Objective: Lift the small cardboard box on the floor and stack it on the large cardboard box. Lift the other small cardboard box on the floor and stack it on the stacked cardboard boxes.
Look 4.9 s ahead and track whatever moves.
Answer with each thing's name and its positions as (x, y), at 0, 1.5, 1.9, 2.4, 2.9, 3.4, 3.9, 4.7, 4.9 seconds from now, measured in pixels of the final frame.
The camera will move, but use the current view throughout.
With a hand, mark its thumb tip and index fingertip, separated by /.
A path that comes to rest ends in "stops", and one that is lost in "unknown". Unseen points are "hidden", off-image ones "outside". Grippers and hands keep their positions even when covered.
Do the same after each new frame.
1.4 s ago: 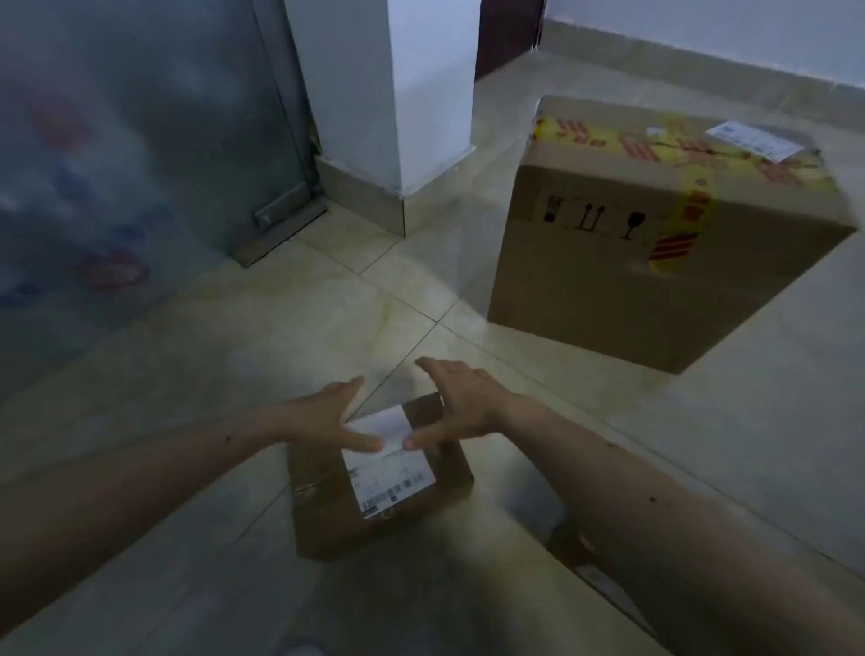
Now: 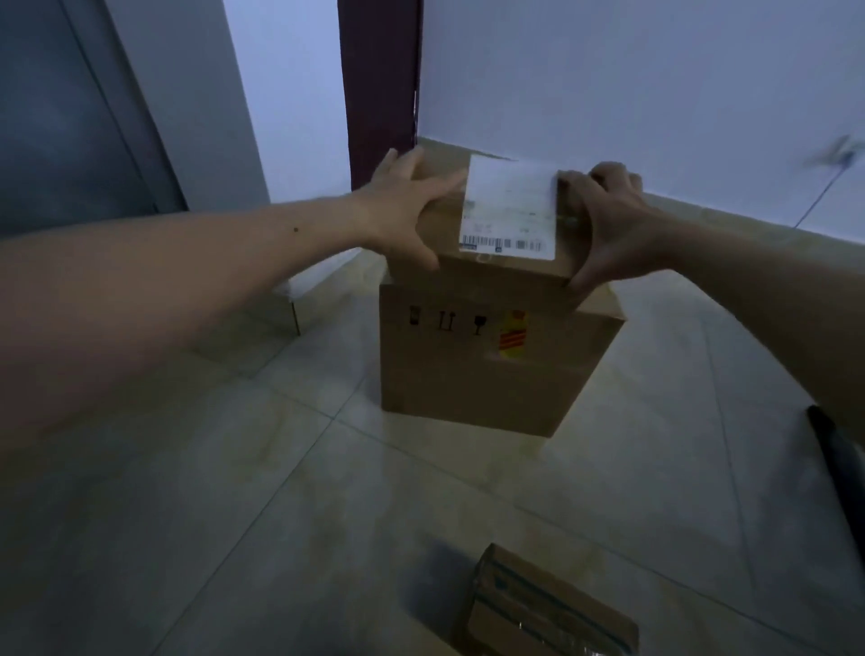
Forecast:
small cardboard box with blue-striped tape: (547, 611) (547, 611) (547, 611) (539, 633) (556, 472) (593, 158) (531, 142) (519, 157) (519, 157)
left hand: (439, 267)/(464, 170) (497, 349)/(523, 274) (517, 555)/(542, 475) outside/(531, 545) (520, 507)/(541, 393) (548, 166)/(555, 55) (495, 119)/(492, 60) (427, 278)/(412, 214) (427, 307)/(417, 249)
right hand: (562, 294)/(558, 181) (540, 290)/(558, 234) (545, 537)/(558, 450) outside/(584, 593) (608, 541)/(606, 426) (656, 202)/(674, 108) (585, 149)/(589, 83) (614, 243)/(623, 219) (575, 342)/(591, 287)

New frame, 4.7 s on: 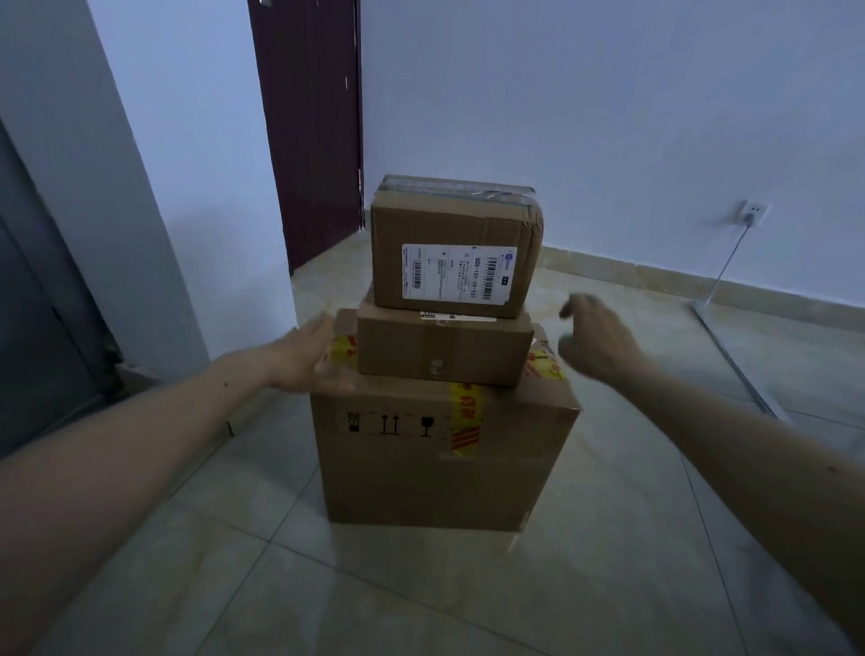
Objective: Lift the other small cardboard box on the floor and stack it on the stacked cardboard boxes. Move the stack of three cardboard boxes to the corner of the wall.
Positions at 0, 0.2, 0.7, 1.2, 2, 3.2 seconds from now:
flat small cardboard box with white label on top: (443, 342) (443, 342) (443, 342) (307, 354) outside outside
small cardboard box with blue-striped tape: (454, 246) (454, 246) (454, 246) (317, 244) outside outside
large cardboard box with yellow and red tape: (439, 436) (437, 436) (429, 436) (324, 448) (11, 532) (21, 467)
left hand: (360, 386)/(342, 312) (365, 414)/(352, 346) (348, 413)/(344, 357) (224, 444)/(213, 376) outside outside
right hand: (558, 332)/(564, 306) (532, 436)/(541, 370) (522, 418)/(537, 381) (420, 412)/(434, 376) (149, 419)/(151, 377) (166, 350)/(163, 340)

